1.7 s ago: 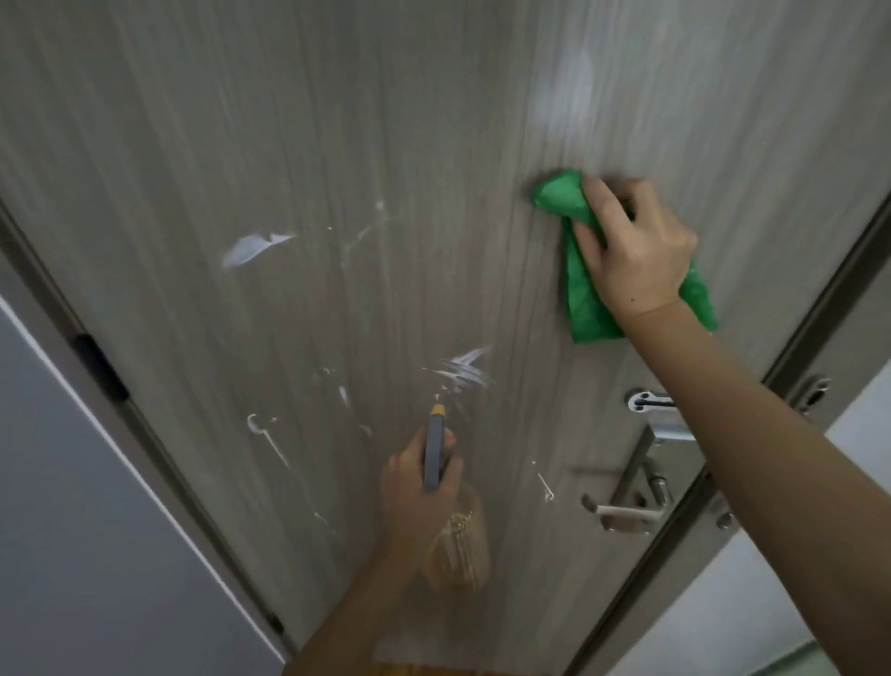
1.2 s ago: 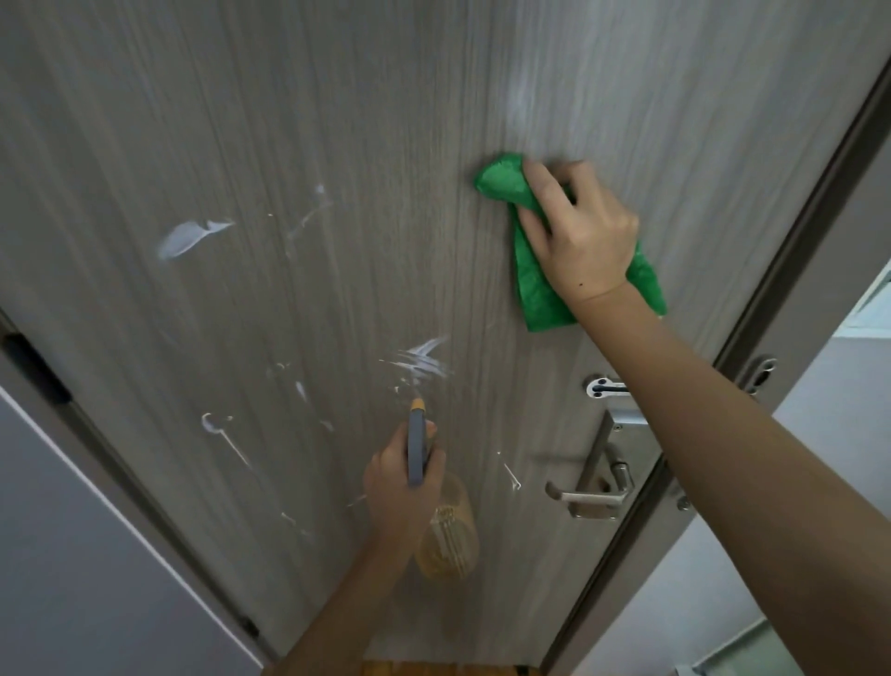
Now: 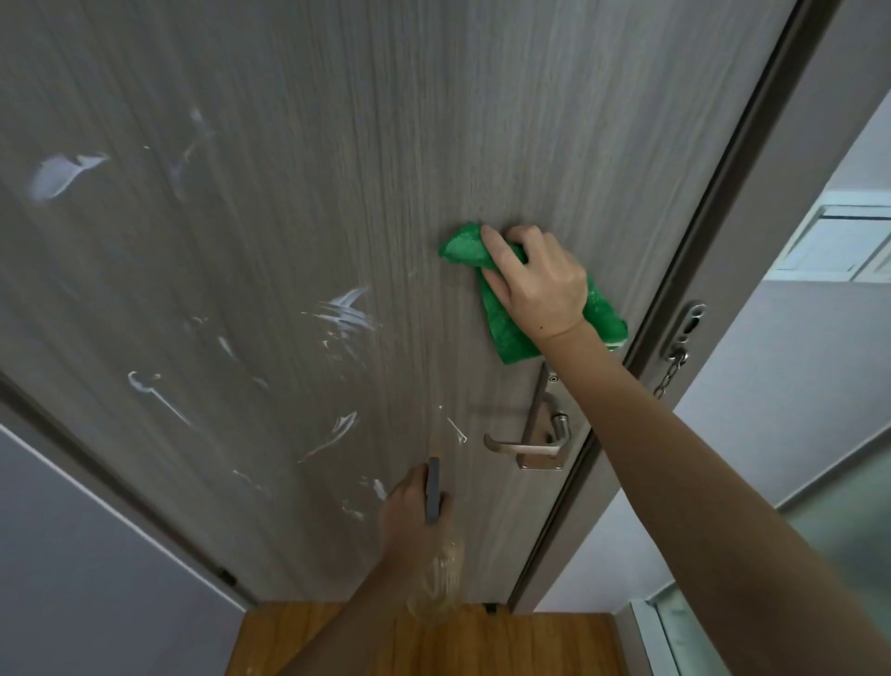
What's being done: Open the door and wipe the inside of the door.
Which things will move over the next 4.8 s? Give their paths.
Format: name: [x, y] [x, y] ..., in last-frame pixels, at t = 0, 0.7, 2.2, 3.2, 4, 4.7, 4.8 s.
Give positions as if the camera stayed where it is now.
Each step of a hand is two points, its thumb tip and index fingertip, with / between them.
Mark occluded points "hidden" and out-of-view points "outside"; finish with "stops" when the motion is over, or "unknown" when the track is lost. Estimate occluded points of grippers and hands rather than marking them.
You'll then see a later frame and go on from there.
green cleaning cloth: [523, 298] [510, 354] [437, 437] [382, 401] [421, 510] [462, 520] [463, 520]
clear spray bottle with grey trigger head: [436, 551] [343, 567] [188, 559] [172, 550] [306, 604] [381, 572] [383, 573]
left hand: [442, 500]/[442, 484] [348, 513]/[343, 517] [164, 484]/[165, 491] [146, 474]/[147, 491] [313, 560]/[313, 550] [383, 535]/[381, 539] [385, 534]/[386, 539]
right hand: [487, 243]/[494, 222] [469, 318]/[473, 298] [402, 394]/[414, 379] [361, 362]/[360, 343] [412, 472]/[428, 460] [462, 501]/[474, 489] [463, 501]/[474, 492]

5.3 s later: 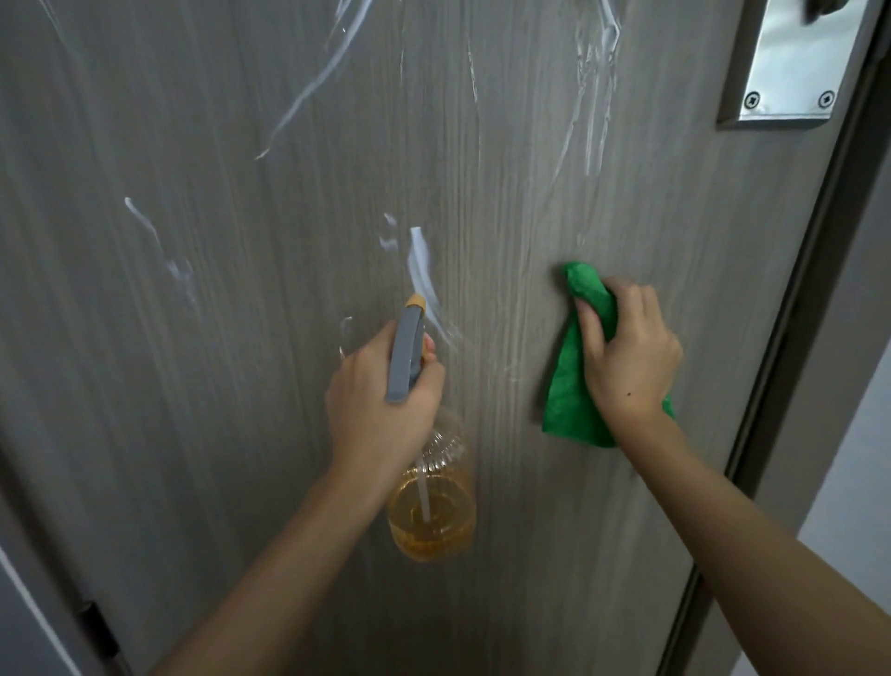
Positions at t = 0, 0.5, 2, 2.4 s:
green cleaning cloth: [588, 365] [504, 374] [451, 265] [451, 265]
clear spray bottle with grey trigger head: [427, 453] [342, 534] [157, 410] [173, 423]
left hand: [430, 349]/[431, 359] [355, 427]/[351, 440] [151, 305]/[151, 332] [179, 300]/[180, 328]
right hand: [586, 296]/[604, 290] [474, 311]/[491, 294] [414, 179]/[440, 175] [415, 182]/[442, 172]

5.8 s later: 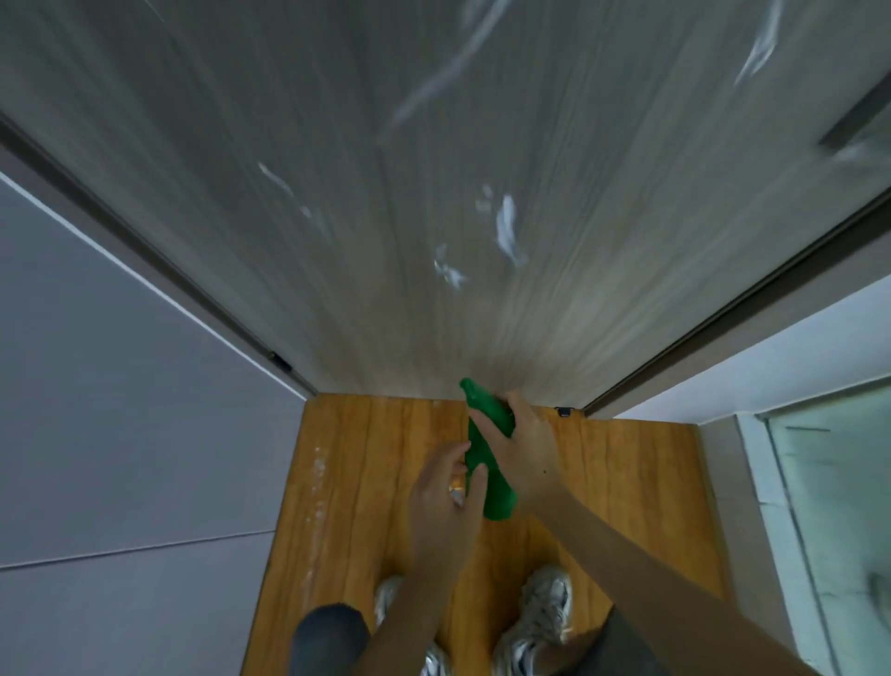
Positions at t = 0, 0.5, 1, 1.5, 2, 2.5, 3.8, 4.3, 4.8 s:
green cleaning cloth: [490, 449] [516, 265] hidden hidden hidden hidden hidden hidden hidden
left hand: [480, 465]/[474, 442] [493, 311]/[482, 134] unknown
right hand: [471, 410]/[483, 409] [491, 194]/[543, 151] unknown

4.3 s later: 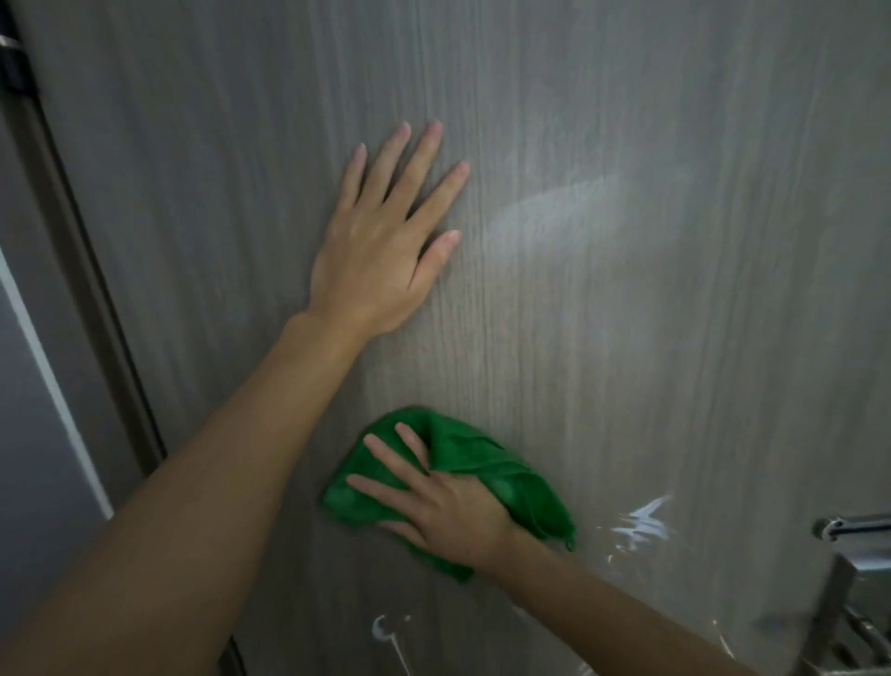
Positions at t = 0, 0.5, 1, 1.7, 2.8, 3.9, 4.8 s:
green cleaning cloth: [448, 488] [504, 398] [492, 417] [525, 385] [670, 419] [656, 293] [669, 537]
left hand: [452, 220]/[456, 156] [451, 218]/[455, 156] [454, 225]/[454, 156] [463, 228]/[441, 137] [649, 312]/[642, 231] [639, 326]/[673, 244] [622, 297]/[636, 226]
right hand: [376, 508]/[354, 461] [427, 370]/[455, 310] [415, 423]/[415, 362] [445, 386]/[446, 324] [585, 414]/[593, 358] [568, 300]/[570, 226] [613, 557]/[592, 513]

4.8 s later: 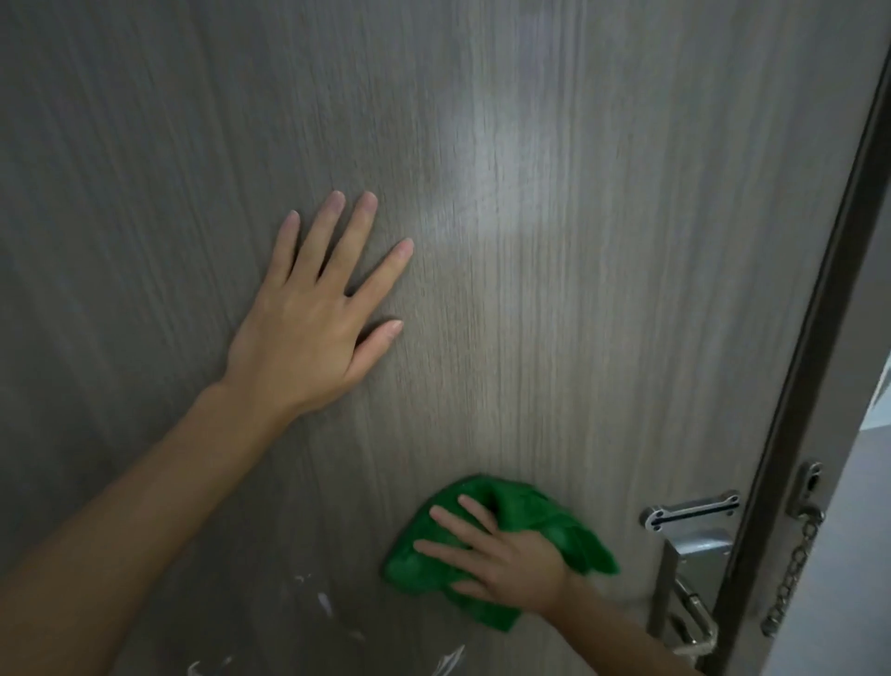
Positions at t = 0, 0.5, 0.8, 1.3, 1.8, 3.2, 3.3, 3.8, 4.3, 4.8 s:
green cleaning cloth: [494, 546] [551, 296] [462, 427] [584, 233] [499, 401] [626, 240] [554, 305] [303, 504] [240, 599] [409, 352]
left hand: [398, 305]/[401, 226] [399, 306]/[400, 223] [393, 304]/[386, 221] [398, 311]/[393, 221] [399, 306]/[394, 223] [492, 306]/[504, 231] [443, 314]/[448, 240] [139, 393]/[125, 325] [112, 409]/[102, 346] [111, 406]/[101, 344]
right hand: [440, 572]/[416, 529] [478, 250]/[532, 190] [391, 439]/[378, 378] [506, 187]/[559, 118] [434, 422]/[407, 367] [557, 199]/[603, 130] [473, 285]/[502, 210] [230, 518]/[204, 460] [203, 619]/[151, 582] [333, 325]/[376, 258]

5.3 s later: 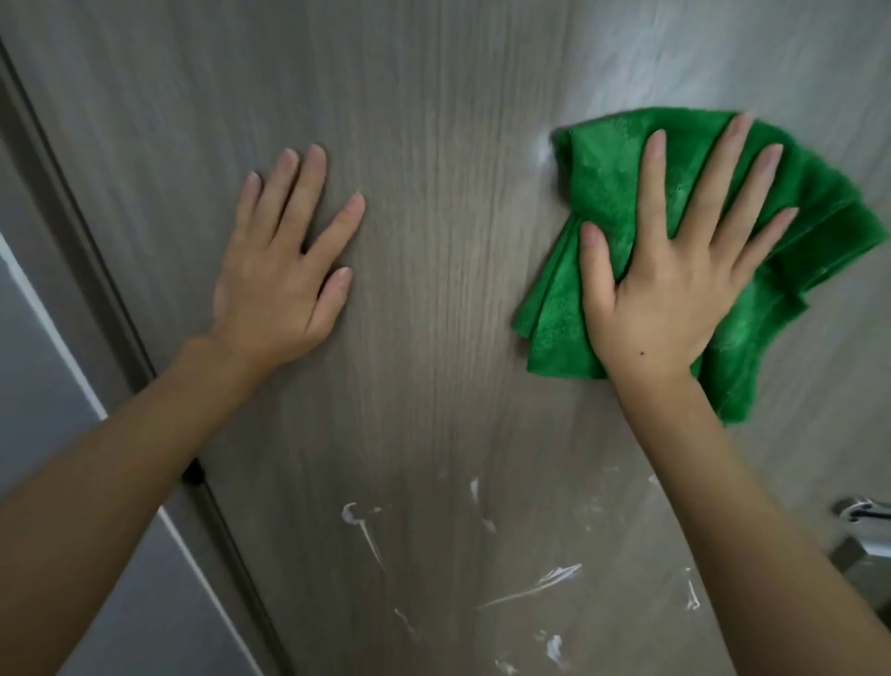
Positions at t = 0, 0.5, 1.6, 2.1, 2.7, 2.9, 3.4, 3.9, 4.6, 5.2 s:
green cleaning cloth: [685, 251] [462, 385] [396, 553] [407, 598] [436, 603] [417, 616] [439, 627] [446, 614] [472, 510] [460, 580]
left hand: [349, 252]/[352, 182] [322, 293]/[292, 211] [312, 584]/[286, 550] [317, 582]/[295, 546] [329, 563]/[299, 539] [330, 561]/[299, 539] [330, 565]/[300, 544] [407, 567]/[389, 537] [401, 562]/[381, 528] [394, 548]/[373, 506]
right hand: [596, 207]/[665, 133] [402, 348]/[440, 298] [339, 548]/[339, 513] [362, 580]/[364, 554] [389, 581]/[400, 555] [379, 594]/[388, 572] [398, 622]/[391, 592] [405, 590]/[419, 569] [411, 505]/[430, 468] [409, 560]/[416, 534]

